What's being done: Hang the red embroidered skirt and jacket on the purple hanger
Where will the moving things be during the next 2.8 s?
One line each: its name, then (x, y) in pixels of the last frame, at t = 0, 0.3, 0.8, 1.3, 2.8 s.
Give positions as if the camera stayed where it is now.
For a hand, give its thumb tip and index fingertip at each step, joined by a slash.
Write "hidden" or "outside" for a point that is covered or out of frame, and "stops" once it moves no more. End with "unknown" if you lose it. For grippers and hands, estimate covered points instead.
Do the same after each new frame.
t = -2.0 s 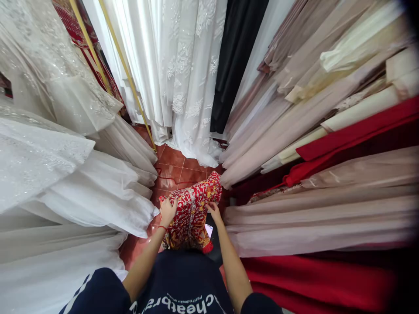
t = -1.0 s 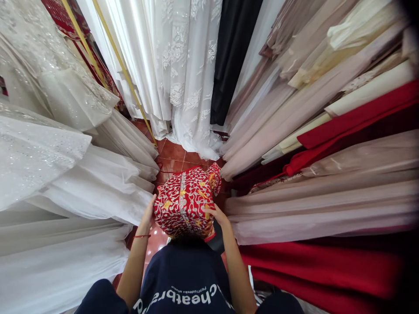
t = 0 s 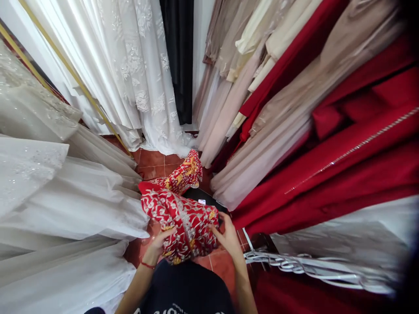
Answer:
red embroidered skirt: (183, 223) (233, 260) outside outside outside
left hand: (177, 225)/(178, 224) (245, 301)/(249, 291) outside/(276, 305) (336, 265)/(326, 253) outside
right hand: (210, 226)/(214, 214) (238, 277)/(270, 253) outside outside outside

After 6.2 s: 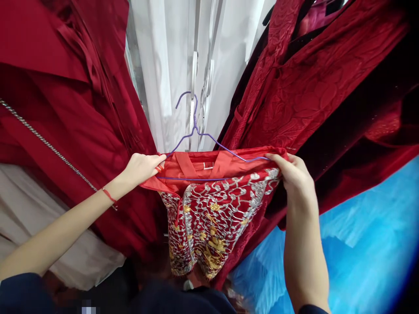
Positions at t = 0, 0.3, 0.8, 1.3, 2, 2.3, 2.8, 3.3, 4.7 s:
red embroidered skirt: (209, 214) (194, 211) (186, 204) (187, 206) (179, 207) (177, 209) (181, 209) (180, 204) (199, 207)
purple wire hanger: (200, 148) (195, 146) (192, 149) (197, 149) (195, 151) (196, 150) (191, 144) (192, 139) (192, 141)
left hand: (160, 163)/(162, 161) (155, 166)/(157, 161) (151, 159)/(150, 157) (155, 160)/(151, 157) (152, 161)/(150, 157) (152, 160)/(150, 155) (149, 164)/(154, 157) (127, 144)/(132, 156) (116, 159)/(124, 158)
right hand: (268, 151)/(270, 157) (238, 153)/(236, 153) (207, 170)/(207, 152) (203, 194)/(200, 188) (202, 200)/(208, 194) (195, 199)/(200, 190) (186, 157)/(182, 155) (182, 152)/(179, 151) (181, 154)/(176, 150)

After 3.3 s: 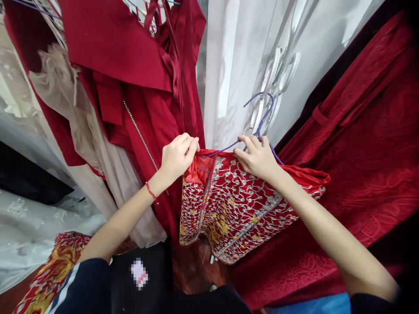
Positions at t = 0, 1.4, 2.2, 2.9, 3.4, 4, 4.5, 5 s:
red embroidered skirt: (232, 205) (253, 214) (250, 213) (248, 214) (249, 215) (245, 207) stops
left hand: (196, 141)/(195, 151) (188, 152)/(191, 153) (200, 183)/(180, 176) (216, 152)/(208, 154) (224, 158)/(214, 162) (223, 162)/(214, 164) stops
right hand: (238, 154)/(235, 152) (239, 155)/(233, 151) (240, 156)/(230, 152) (244, 151)/(233, 148) (242, 154)/(232, 152) (211, 205)/(209, 209) (211, 201)/(210, 201) (214, 207)/(212, 214)

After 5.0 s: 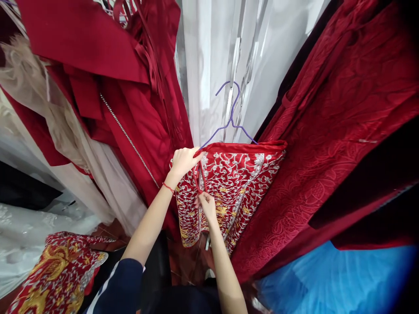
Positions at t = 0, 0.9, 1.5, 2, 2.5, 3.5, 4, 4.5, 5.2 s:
red embroidered skirt: (225, 192) (223, 195) (225, 192) (228, 190) (233, 187) (241, 186) (234, 188) (228, 187) (217, 191)
left hand: (204, 151)/(196, 155) (206, 154)/(198, 154) (207, 154)/(197, 157) (204, 150)/(197, 155) (193, 183)/(191, 178) unknown
right hand: (199, 193)/(198, 199) (187, 202)/(188, 211) (199, 193)/(199, 194) (199, 192)/(199, 199) (199, 193)/(197, 196) (199, 172)/(198, 177) (196, 179)/(193, 186) (196, 177)/(193, 186) (199, 166)/(198, 169)

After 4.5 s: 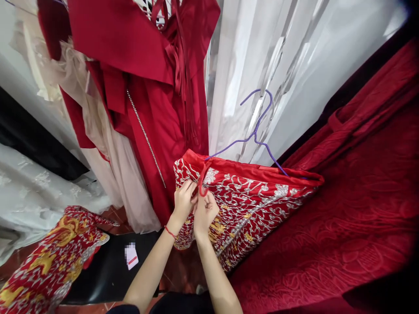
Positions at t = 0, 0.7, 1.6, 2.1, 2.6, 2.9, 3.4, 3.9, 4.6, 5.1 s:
red embroidered skirt: (236, 209) (222, 212) (217, 218) (225, 211) (231, 207) (230, 211) (227, 210) (226, 213) (223, 214) (222, 215)
left hand: (194, 190)/(197, 193) (200, 195)/(201, 195) (188, 157)/(185, 154) (190, 148)/(189, 158) (188, 141)/(185, 153) (190, 146)/(184, 156) (195, 169)/(190, 162) (202, 168)/(206, 171) (202, 171)/(202, 179) (201, 169)/(199, 170)
right hand: (201, 189)/(196, 198) (205, 179)/(204, 182) (293, 182)/(302, 174) (312, 180)/(305, 180) (312, 165)/(307, 161) (311, 157)/(308, 157) (226, 176)/(226, 168) (203, 170)/(204, 173) (194, 179)/(195, 182) (217, 210)/(217, 207)

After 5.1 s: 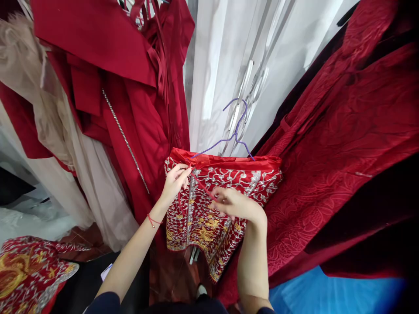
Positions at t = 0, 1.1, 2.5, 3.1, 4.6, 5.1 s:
red embroidered skirt: (216, 208) (215, 213) (213, 211) (224, 208) (231, 206) (230, 203)
left hand: (192, 168)/(189, 170) (196, 174)/(192, 181) (189, 169)/(186, 172) (200, 168)/(194, 170) (193, 162)/(193, 169) (187, 158)/(187, 159)
right hand: (211, 204)/(210, 202) (197, 173)/(195, 179) (199, 194)/(197, 199) (199, 170)/(199, 174) (195, 164)/(197, 171) (204, 160)/(201, 171)

